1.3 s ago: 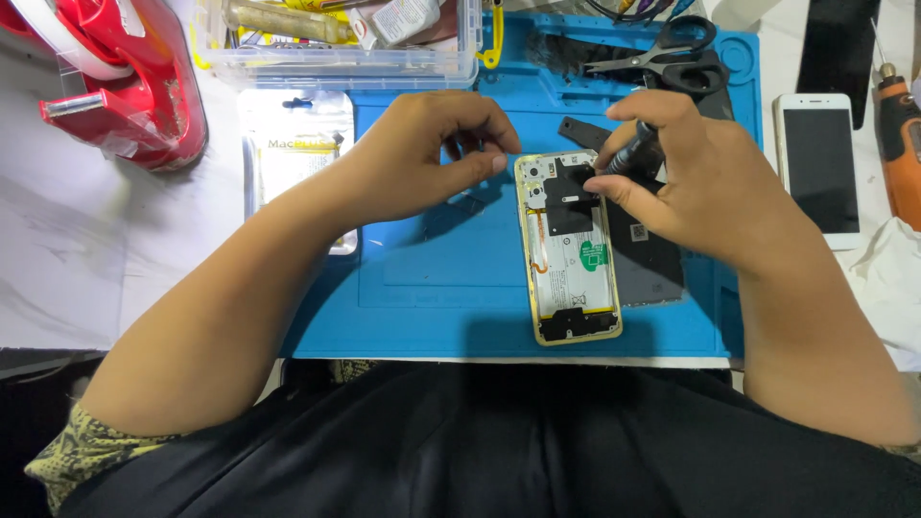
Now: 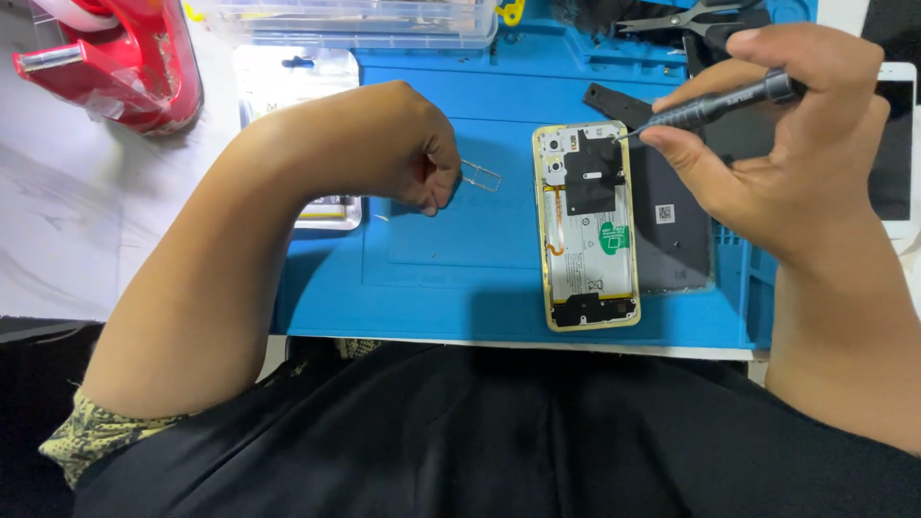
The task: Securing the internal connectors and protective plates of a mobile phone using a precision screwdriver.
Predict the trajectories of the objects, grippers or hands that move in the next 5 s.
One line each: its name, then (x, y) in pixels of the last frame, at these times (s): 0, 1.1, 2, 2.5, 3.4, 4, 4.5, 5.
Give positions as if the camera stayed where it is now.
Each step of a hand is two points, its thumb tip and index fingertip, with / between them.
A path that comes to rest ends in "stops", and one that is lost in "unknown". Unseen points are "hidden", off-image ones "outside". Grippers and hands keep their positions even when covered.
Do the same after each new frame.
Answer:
dark gray precision screwdriver: (715, 105) (645, 163) (646, 168) (634, 175) (654, 174) (658, 175) (647, 177) (664, 181)
left hand: (416, 200)/(434, 212) (532, 185)/(530, 174) (529, 171)/(535, 169) (536, 170)/(542, 165) (542, 168)/(539, 164) (547, 169)/(543, 165) (546, 172)/(541, 169) (555, 171)/(551, 170)
right hand: (641, 134)/(739, 56) (584, 197)/(639, 124) (583, 201)/(638, 129) (576, 200)/(618, 148) (593, 192)/(679, 151) (602, 191)/(693, 155) (585, 201)/(668, 154) (604, 196)/(718, 165)

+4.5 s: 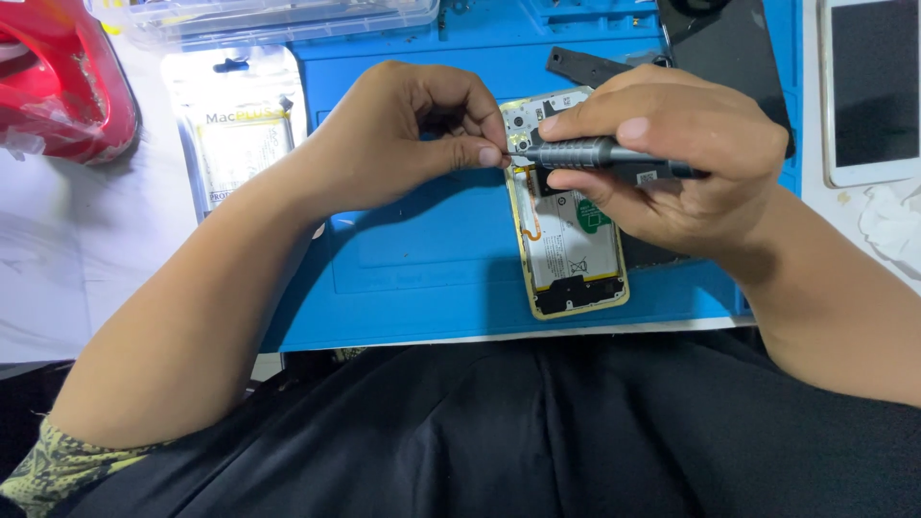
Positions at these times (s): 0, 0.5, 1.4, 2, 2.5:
dark gray precision screwdriver: (604, 154) (619, 160) (631, 167) (631, 169) (628, 179)
left hand: (503, 155)/(498, 152) (509, 155)/(506, 153) (506, 143)/(503, 142) (501, 138)/(504, 145) (500, 154)/(509, 134)
right hand: (545, 184)/(619, 128) (562, 179)/(670, 139) (596, 196)/(706, 164) (588, 196)/(706, 158) (583, 187)/(708, 181)

